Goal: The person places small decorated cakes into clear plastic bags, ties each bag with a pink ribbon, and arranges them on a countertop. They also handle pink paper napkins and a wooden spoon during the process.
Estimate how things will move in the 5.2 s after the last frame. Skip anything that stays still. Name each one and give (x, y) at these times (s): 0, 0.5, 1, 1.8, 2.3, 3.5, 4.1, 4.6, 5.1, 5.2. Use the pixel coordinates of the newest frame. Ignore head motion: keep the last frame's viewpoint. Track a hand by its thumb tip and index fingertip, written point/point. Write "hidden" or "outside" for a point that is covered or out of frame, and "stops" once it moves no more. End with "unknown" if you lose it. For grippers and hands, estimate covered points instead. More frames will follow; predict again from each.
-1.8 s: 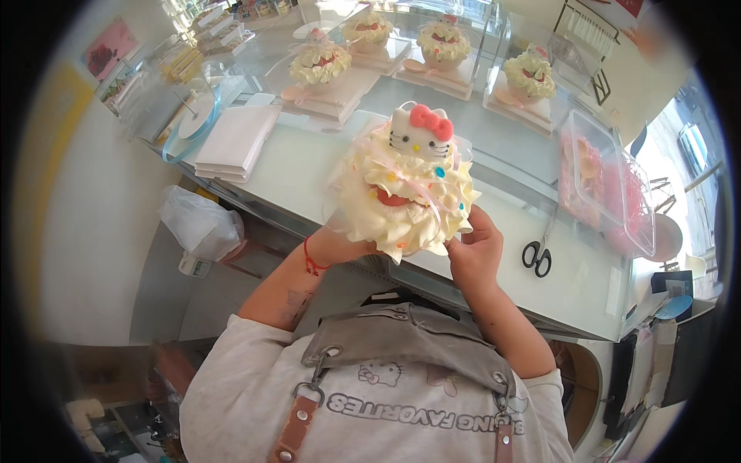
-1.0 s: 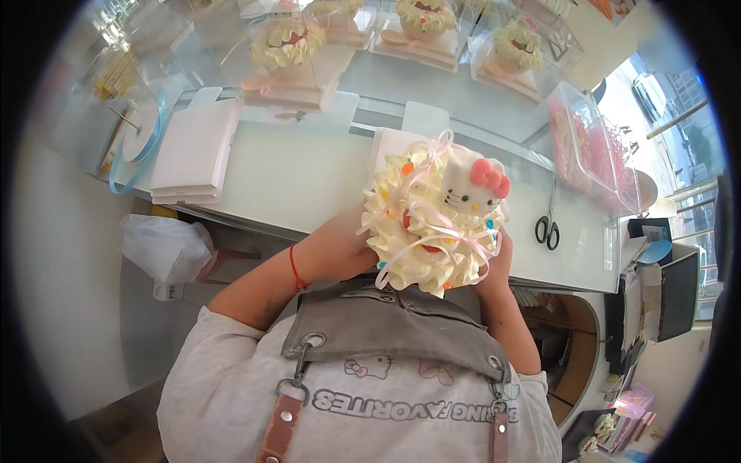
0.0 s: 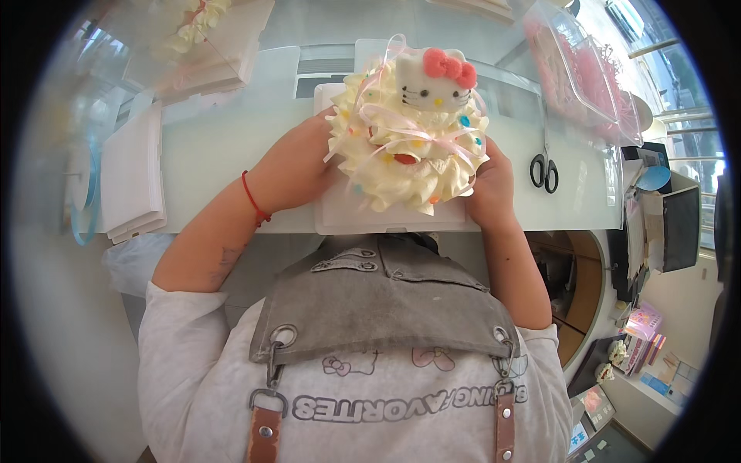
Hello Kitty cream cake: (408, 137) (402, 130) (396, 124) (389, 130) (404, 143) (426, 145) (435, 99) stops
left hand: (343, 160)/(370, 134) (346, 171)/(357, 143) (371, 185)/(367, 136) (339, 161)/(349, 145) (348, 199)/(355, 146) (364, 214)/(336, 126) (336, 219)/(287, 165) (317, 200)/(296, 175) (584, 110)/(588, 108) (562, 62)/(553, 56)
right hand: (444, 161)/(447, 121) (440, 174)/(447, 137) (449, 200)/(459, 163) (451, 178)/(456, 147) (452, 200)/(463, 165) (465, 185)/(478, 159) (464, 217)/(472, 211) (585, 229)/(584, 245) (601, 214)/(609, 213) (598, 214)/(608, 210)

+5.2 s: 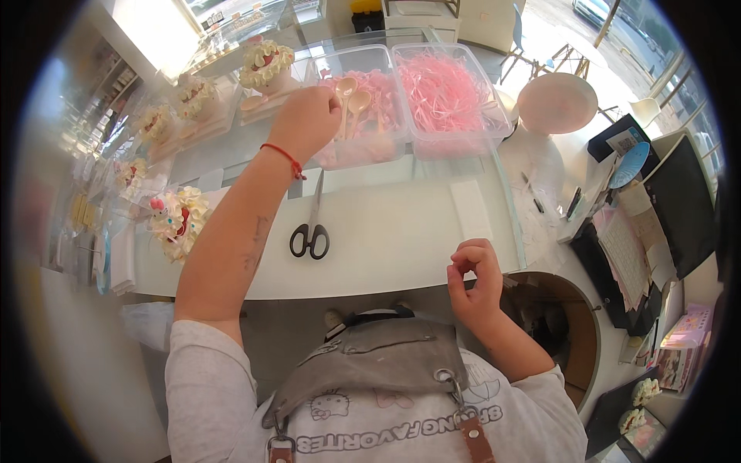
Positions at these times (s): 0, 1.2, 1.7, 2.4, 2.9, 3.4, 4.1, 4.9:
beige round spoon: (330, 109) (351, 52) (255, 172) (213, 285) (221, 283) (261, 248) (310, 235) (379, 259)
small pink ribbon bow: hidden hidden hidden hidden (318, 170) (344, 234) stops
left hand: (335, 113)/(330, 113) (335, 99)/(328, 125) (258, 214)/(271, 204) (225, 312)/(239, 300) (230, 313)/(244, 303) (261, 281)/(279, 275) (316, 285)/(319, 269) (354, 298)/(365, 277)
right hand: (453, 266)/(458, 257) (374, 76)/(389, 55) (420, 54)/(406, 51) (352, 124)/(350, 118) (342, 150)/(345, 143) (404, 254)/(394, 236) (409, 258)/(412, 251) (377, 265)/(374, 259)

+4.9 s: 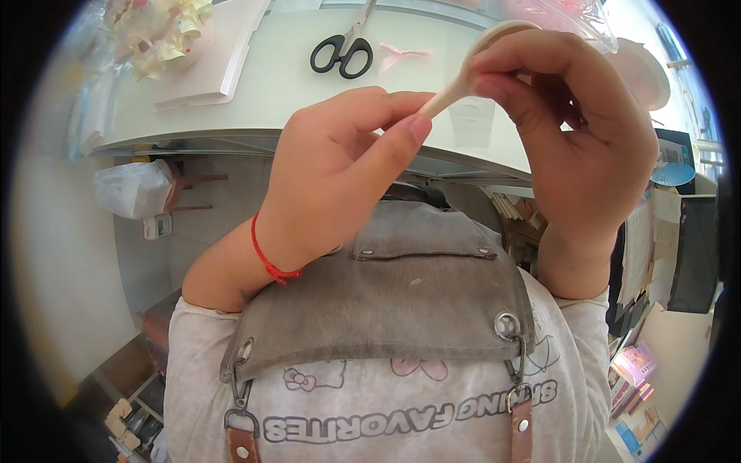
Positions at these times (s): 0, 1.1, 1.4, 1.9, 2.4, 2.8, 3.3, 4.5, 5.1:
beige round spoon: (465, 81) (430, 114) (441, 110) (442, 117) (428, 116) (407, 108) (300, 80) (290, 26) (298, 17)
small pink ribbon bow: (399, 54) (399, 54) (399, 54) (399, 54) (399, 54) (399, 54) (399, 54) (411, 42) (268, 25)
clear adhesive strip: (472, 123) (426, 125) (437, 145) (420, 152) (451, 154) (539, 146) hidden hidden hidden
left hand: (417, 121)/(430, 103) (415, 126)/(440, 117) (417, 107)/(438, 133) (423, 113)/(419, 155) (397, 147)/(418, 112) (379, 145)/(395, 104) (284, 121)/(295, 87) (255, 62)/(280, 33) (265, 62)/(274, 38)
right hand: (481, 75)/(488, 61) (431, 38)/(443, 29) (434, 49)/(450, 46) (434, 69)/(446, 58) (458, 85)/(455, 83) (593, 80)/(578, 68) (489, 108)/(492, 105) (431, 58)/(434, 51) (313, 41)/(295, 17)

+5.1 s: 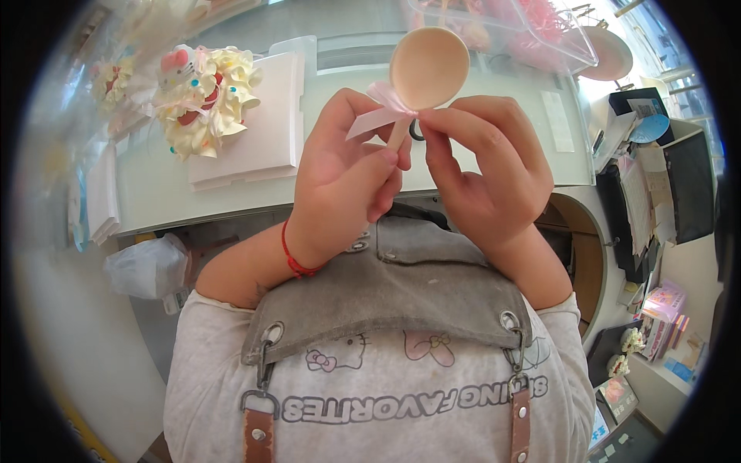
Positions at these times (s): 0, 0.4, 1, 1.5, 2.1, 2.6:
beige round spoon: (415, 102) (409, 116) (383, 115) (339, 106) (378, 130) (431, 148)
small pink ribbon bow: (389, 109) (364, 122) (372, 126) (334, 119) (373, 155) (416, 146)
clear adhesive strip: hidden hidden hidden hidden (501, 189) (481, 197)
left hand: (392, 145)/(389, 120) (398, 127)/(387, 140) (372, 116)/(384, 125) (343, 142)/(349, 116) (362, 153)/(359, 137) (387, 152)/(400, 139)
right hand: (432, 126)/(440, 113) (418, 153)/(422, 136) (453, 175)/(456, 166) (499, 174)/(511, 153) (532, 198)/(538, 197) (547, 161)/(554, 154)

